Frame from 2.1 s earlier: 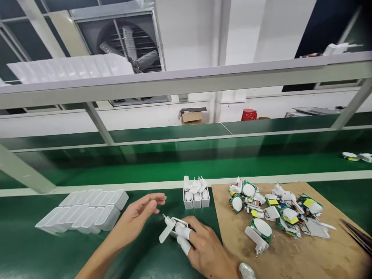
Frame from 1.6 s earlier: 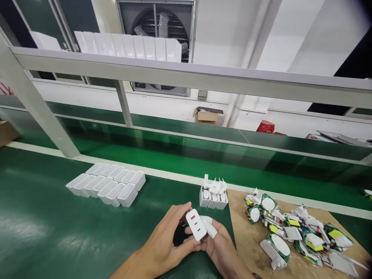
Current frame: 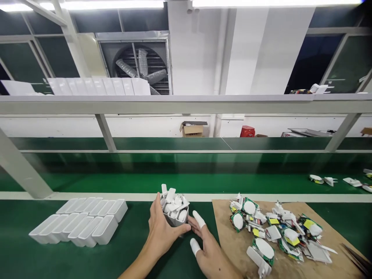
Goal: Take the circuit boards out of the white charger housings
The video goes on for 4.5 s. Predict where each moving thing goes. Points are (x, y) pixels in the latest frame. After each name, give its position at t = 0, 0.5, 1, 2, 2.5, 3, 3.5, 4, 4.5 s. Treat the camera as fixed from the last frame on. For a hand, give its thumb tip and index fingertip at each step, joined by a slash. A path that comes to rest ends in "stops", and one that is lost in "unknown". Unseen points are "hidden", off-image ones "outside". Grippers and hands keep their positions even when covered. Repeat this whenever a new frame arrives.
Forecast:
bunch of white chargers: (177, 211) (179, 176) (175, 167) (152, 171) (152, 169) (153, 166) (103, 171) stops
white charger housing: (119, 210) (119, 210) (119, 210) (165, 228) (171, 221) (171, 221) (172, 233) (174, 238) (172, 235)
green circuit board with plug cap: (237, 222) (237, 222) (237, 222) (223, 216) (213, 217) (202, 220) (207, 226) (192, 235) (181, 229)
left hand: (186, 222)/(158, 193) (183, 183)/(168, 166) (174, 169)/(163, 160) (167, 207)/(165, 206) (145, 160)/(142, 159) (157, 156)/(156, 156) (171, 249)/(178, 219) (174, 264)/(172, 213) (170, 247)/(168, 210)
right hand: (192, 242)/(192, 214) (190, 240)/(186, 218) (190, 246)/(188, 218) (224, 221)/(218, 212) unknown

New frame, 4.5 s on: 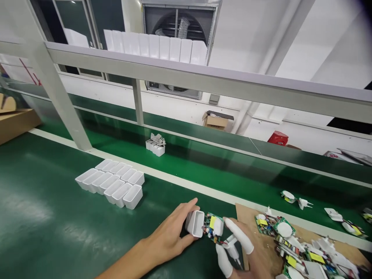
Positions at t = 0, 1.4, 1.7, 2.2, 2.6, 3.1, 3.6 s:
white charger housing: (195, 224) (197, 227) (205, 232) (205, 230) (205, 231) (208, 232) (206, 229)
green circuit board with plug cap: (213, 226) (209, 227) (208, 231) (207, 223) (204, 223) (206, 225) (209, 227)
left hand: (193, 235)/(196, 200) (196, 235)/(202, 204) (195, 242)/(204, 207) (200, 244)/(196, 199) (198, 224)/(202, 219) (209, 247)/(208, 213) (207, 246)/(207, 213)
right hand: (226, 247)/(228, 221) (221, 244)/(218, 222) (220, 243)/(215, 225) (218, 245)/(207, 230) (212, 243)/(202, 226) (219, 229)/(207, 226) (213, 241)/(214, 220)

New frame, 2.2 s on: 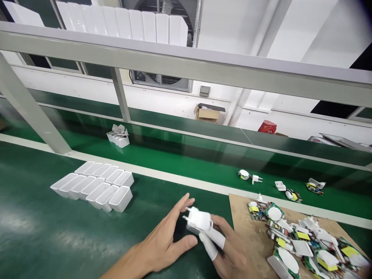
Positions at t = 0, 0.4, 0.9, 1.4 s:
left hand: (193, 240)/(187, 195) (189, 220)/(194, 215) (202, 242)/(199, 209) (200, 240)/(199, 208)
right hand: (211, 238)/(199, 225) (205, 237)/(194, 222) (211, 223)/(199, 221) (206, 234)/(207, 213)

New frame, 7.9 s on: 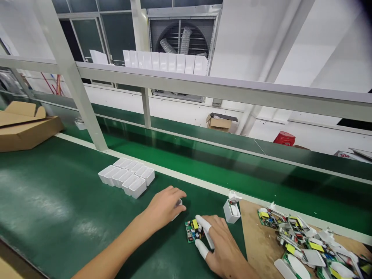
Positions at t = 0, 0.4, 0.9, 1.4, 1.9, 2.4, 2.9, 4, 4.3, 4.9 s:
white charger housing: (177, 205) (185, 214) (191, 211) (197, 221) (197, 223) (197, 225) (198, 227) (200, 222) stops
green circuit board with plug cap: (194, 229) (201, 229) (220, 214) (209, 221) (207, 220) (206, 219) (205, 221) (199, 213) (200, 214) hidden
left hand: (183, 207)/(185, 200) (185, 236)/(190, 194) (188, 220)/(193, 192) (191, 228)/(202, 199) (190, 229)/(203, 200) (192, 232)/(204, 201) (195, 236)/(206, 203) (200, 241)/(196, 192) (196, 222)/(200, 203) (205, 249)/(200, 198)
right hand: (204, 239)/(196, 218) (216, 244)/(206, 220) (225, 230)/(224, 210) (219, 241)/(215, 222) (219, 240)/(214, 219) (219, 241)/(215, 217) (216, 242)/(212, 219) (210, 231)/(201, 219) (210, 231)/(202, 214) (211, 222)/(203, 216)

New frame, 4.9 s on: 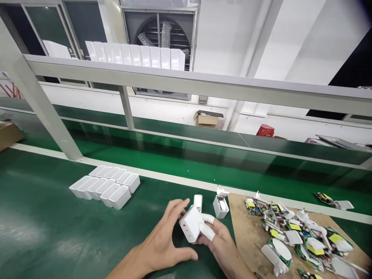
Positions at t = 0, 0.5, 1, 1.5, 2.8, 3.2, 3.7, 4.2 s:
white charger housing: (191, 225) (192, 223) (207, 204) (213, 198) stops
green circuit board with plug cap: hidden hidden (208, 201) (214, 193) stops
white charger housing: (120, 197) (120, 197) (120, 197) (120, 197) (170, 215) (175, 220) (176, 219) (188, 224)
green circuit board with plug cap: hidden hidden hidden hidden (197, 236) (199, 231) (203, 220) (201, 221)
left hand: (195, 253)/(187, 200) (193, 236)/(191, 206) (207, 215)/(209, 195) (181, 197)/(181, 179) (179, 220)/(171, 222) (176, 239)/(179, 212) (181, 232)/(182, 197) (187, 234)/(194, 213)
right hand: (200, 223)/(192, 218) (202, 223)/(193, 218) (233, 214)/(229, 209) (242, 215)/(239, 195) (218, 235)/(211, 219) (211, 240)/(201, 219) (215, 229)/(209, 211) (213, 239)/(211, 211)

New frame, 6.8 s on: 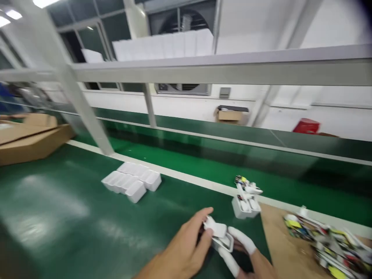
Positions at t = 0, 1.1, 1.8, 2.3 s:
white charger housing: (221, 240) (223, 231) (239, 204) (239, 204)
green circuit board with plug cap: (219, 233) hidden (240, 197) (240, 197)
green circuit board with plug cap: (244, 184) (244, 184) (221, 173) (221, 178)
left hand: (208, 234)/(211, 210) (215, 239)/(219, 211) (221, 176)/(218, 166) (208, 178)/(207, 174)
right hand: (233, 254)/(231, 234) (239, 240)/(228, 225) (265, 230)/(263, 209) (255, 246)/(243, 226)

